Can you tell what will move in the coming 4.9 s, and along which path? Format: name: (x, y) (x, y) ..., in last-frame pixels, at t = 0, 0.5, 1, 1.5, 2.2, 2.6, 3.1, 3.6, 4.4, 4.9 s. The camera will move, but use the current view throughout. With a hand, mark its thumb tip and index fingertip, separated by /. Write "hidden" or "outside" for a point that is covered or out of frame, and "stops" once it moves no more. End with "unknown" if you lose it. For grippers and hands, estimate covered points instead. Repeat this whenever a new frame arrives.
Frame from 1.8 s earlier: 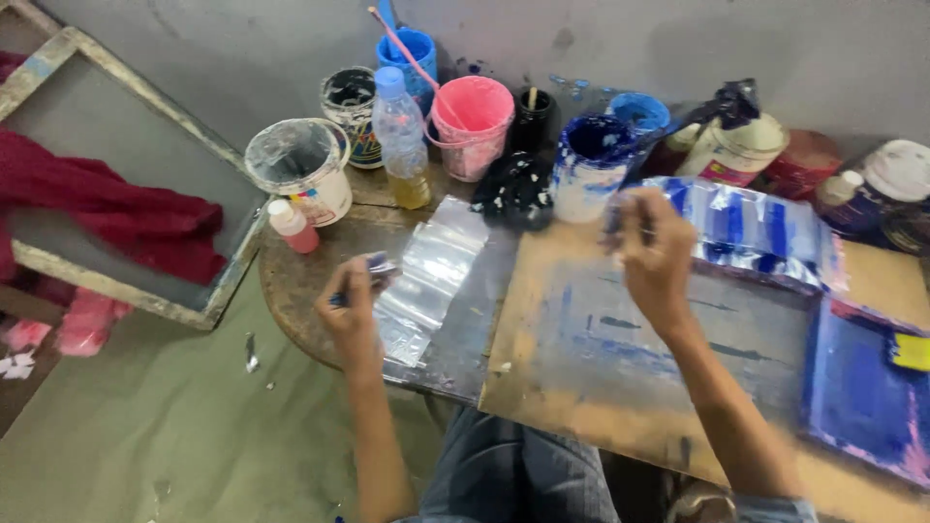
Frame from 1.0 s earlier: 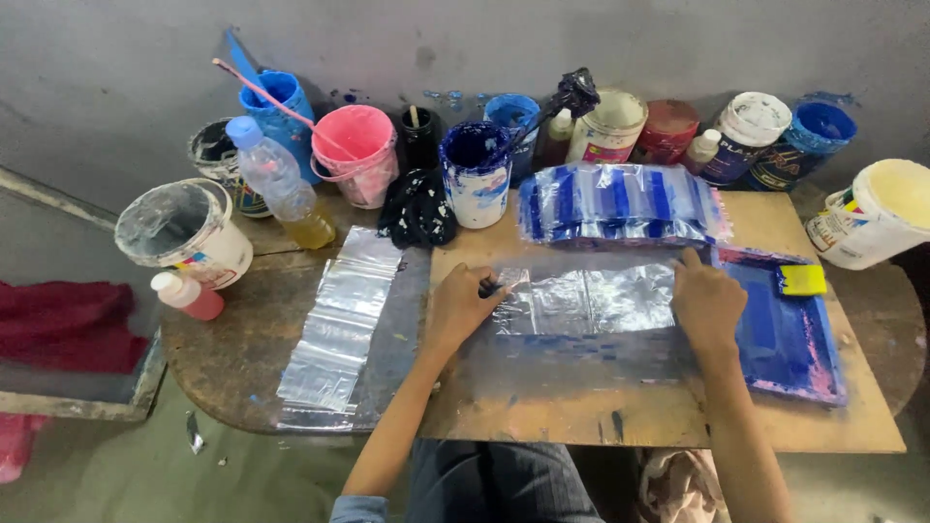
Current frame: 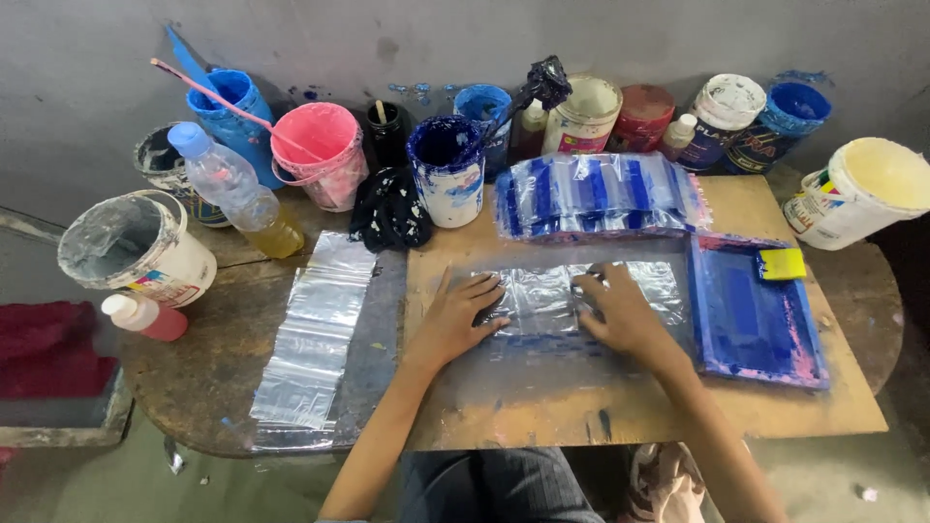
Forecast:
clear plastic strip: (577, 299) (579, 299) (571, 297) (570, 299) (606, 303) stops
small blue screen printing frame: (754, 309) (754, 309) (745, 310) (754, 312) (512, 314) (505, 306) stops
yellow squeegee: (782, 263) (782, 263) (782, 263) (788, 264) (538, 260) (534, 257) (532, 258) (532, 243) (497, 245) (495, 252)
left hand: (503, 322)/(505, 291) (504, 325)/(509, 290) (601, 359)/(614, 314) (624, 361)/(621, 298) (485, 397)/(447, 323) (499, 392)/(449, 323) (498, 385)/(453, 326) (497, 384)/(454, 327) (496, 380)/(452, 324) (495, 377)/(445, 320)
right hand: (581, 313)/(574, 283) (834, 337)/(855, 314) (810, 361)/(825, 321) (832, 376)/(845, 352) (570, 356)/(564, 338) (563, 350)/(551, 332) (554, 275)/(557, 253) (538, 240)/(543, 228) (498, 244)/(491, 239) (501, 250)/(488, 242)

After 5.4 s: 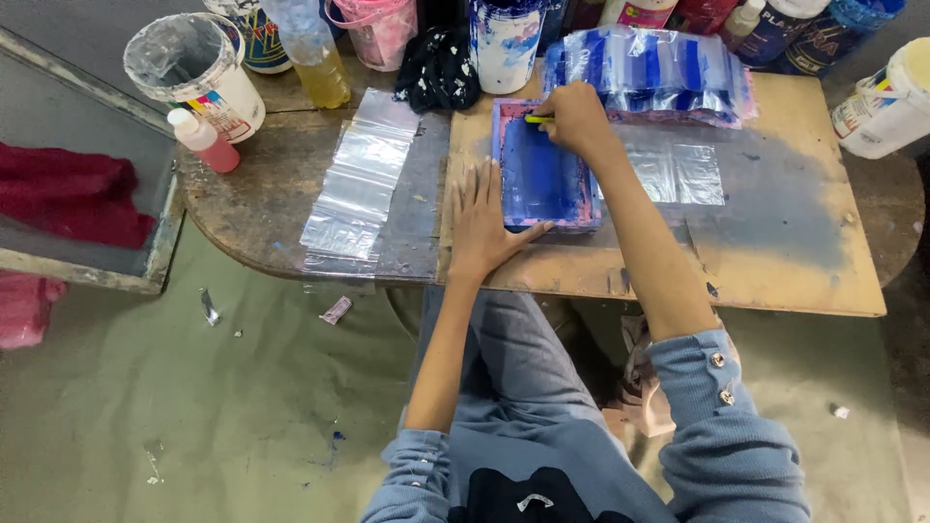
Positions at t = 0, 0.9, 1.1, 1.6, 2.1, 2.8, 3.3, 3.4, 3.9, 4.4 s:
yellow squeegee: (541, 119) (540, 135) (541, 148) (541, 198) (552, 150) (538, 116) (536, 120) (536, 119) (536, 128) (535, 131)
right hand: (544, 125)/(537, 107) (547, 136)/(547, 144) (550, 149)/(545, 157) (557, 202)/(544, 205) (552, 161)/(549, 154) (542, 119)/(537, 120) (540, 121)/(536, 124) (542, 122)/(535, 125) (547, 135)/(533, 122) (544, 136)/(537, 137)

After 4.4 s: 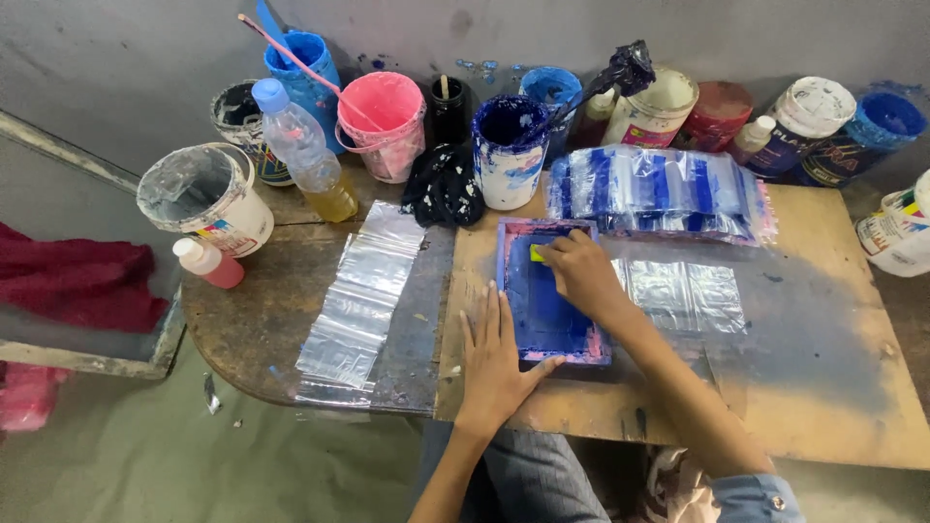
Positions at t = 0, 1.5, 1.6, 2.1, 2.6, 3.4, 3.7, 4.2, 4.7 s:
clear plastic strip: (651, 293) (651, 293) (651, 293) (651, 293) (625, 292) (639, 299) (645, 295) (656, 296) (656, 296)
small blue screen printing frame: (552, 292) (554, 294) (554, 294) (549, 291) (512, 288) (454, 309) (475, 302) (549, 284) (548, 289)
yellow squeegee: (539, 253) (585, 251) (583, 252) (588, 246) (549, 236) (493, 254) (514, 248) (592, 245) (588, 249)
left hand: (569, 360)/(506, 290) (552, 364)/(517, 353) (551, 364)/(514, 355) (546, 363)/(509, 356) (515, 368)/(477, 365) (460, 400)/(422, 396) (479, 395)/(443, 388) (545, 358)/(508, 353) (546, 359)/(506, 352)
right hand: (549, 258)/(541, 258) (585, 243)/(587, 227) (592, 235)/(596, 223) (628, 225)/(624, 246) (626, 222)/(617, 242) (570, 295)/(564, 256) (585, 287)/(579, 251) (608, 232)/(592, 245) (604, 235)/(591, 261)

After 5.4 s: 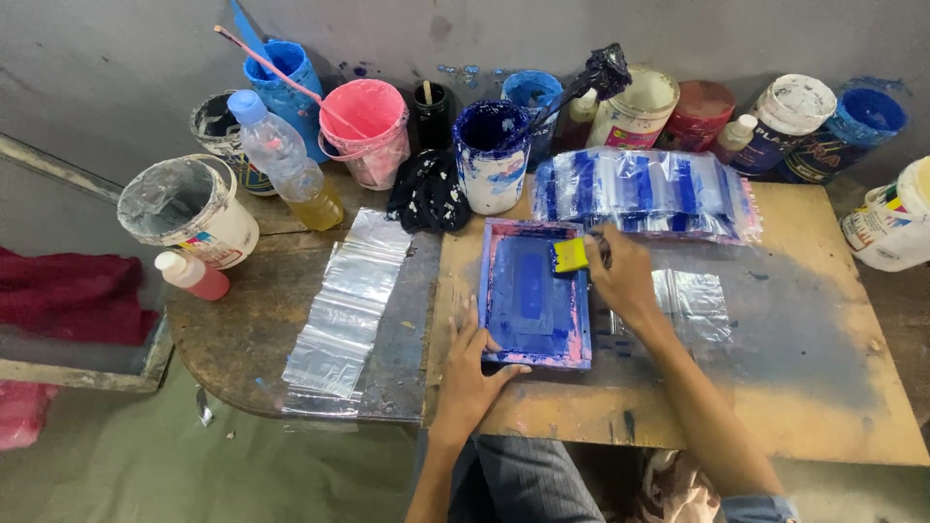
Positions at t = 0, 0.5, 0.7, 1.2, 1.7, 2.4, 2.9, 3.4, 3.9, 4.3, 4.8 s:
yellow squeegee: (570, 254) (570, 254) (570, 254) (570, 254) (570, 254) (569, 256) (546, 242) (542, 245) (550, 227) (547, 233) (538, 243)
left hand: (529, 364)/(492, 358) (532, 364)/(489, 309) (531, 363)/(486, 304) (529, 361)/(482, 303) (529, 361)/(481, 302) (540, 359)/(473, 295) (540, 360)/(473, 295) (541, 359)/(473, 295) (520, 251)/(508, 221) (522, 242)/(518, 222) (513, 233)/(515, 223)
right hand: (586, 239)/(587, 245) (599, 231)/(601, 223) (654, 280)/(648, 269) (731, 457)/(725, 452) (726, 480)/(722, 481) (565, 256)/(586, 229) (547, 245)/(547, 235) (542, 253)/(543, 241) (551, 233)/(554, 223) (553, 236)/(552, 232) (543, 248)/(539, 246)

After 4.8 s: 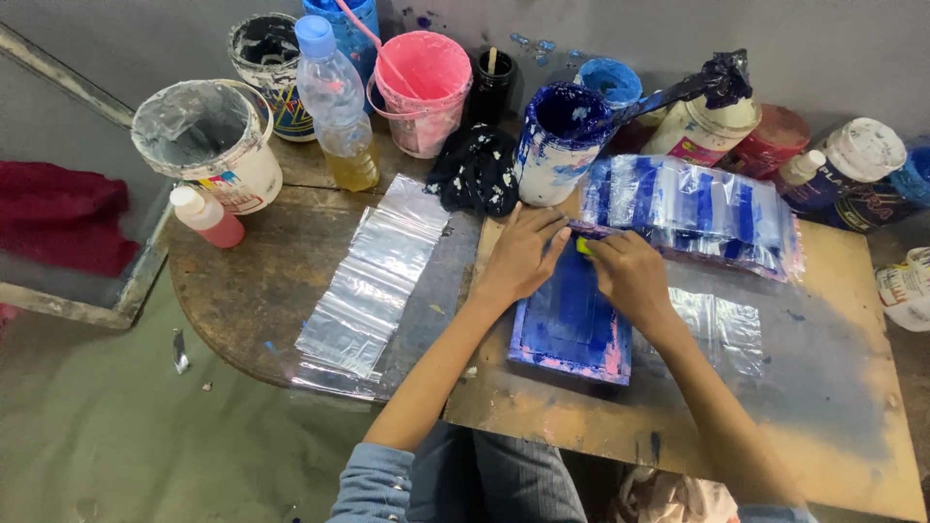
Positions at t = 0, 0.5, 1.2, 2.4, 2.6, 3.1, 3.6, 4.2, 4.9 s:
yellow squeegee: (586, 247) (570, 268) (568, 333) (570, 308) (569, 322) (569, 332) (578, 250) (580, 324) (597, 321)
right hand: (590, 253)/(587, 250) (582, 276)/(574, 274) (585, 345)/(573, 337) (584, 322)/(573, 315) (588, 340)/(573, 329) (587, 346)/(574, 337) (583, 256)/(580, 256) (595, 336)/(585, 329) (589, 327)/(594, 319)

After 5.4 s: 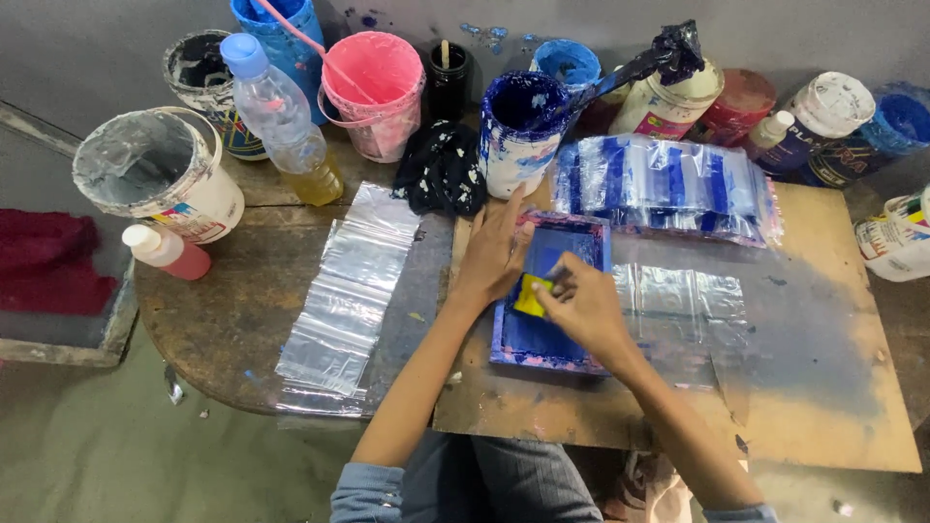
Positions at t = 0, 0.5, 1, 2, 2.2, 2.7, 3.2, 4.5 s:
yellow squeegee: (533, 296) (523, 330) (577, 242) (566, 233) (585, 220) (562, 226) (551, 234) (554, 311)
right hand: (534, 290)/(548, 282) (526, 319)/(536, 315) (580, 246)/(571, 225) (568, 237)/(562, 233) (585, 228)/(581, 220) (572, 228)/(566, 227) (561, 236)/(555, 236) (575, 319)/(559, 313)

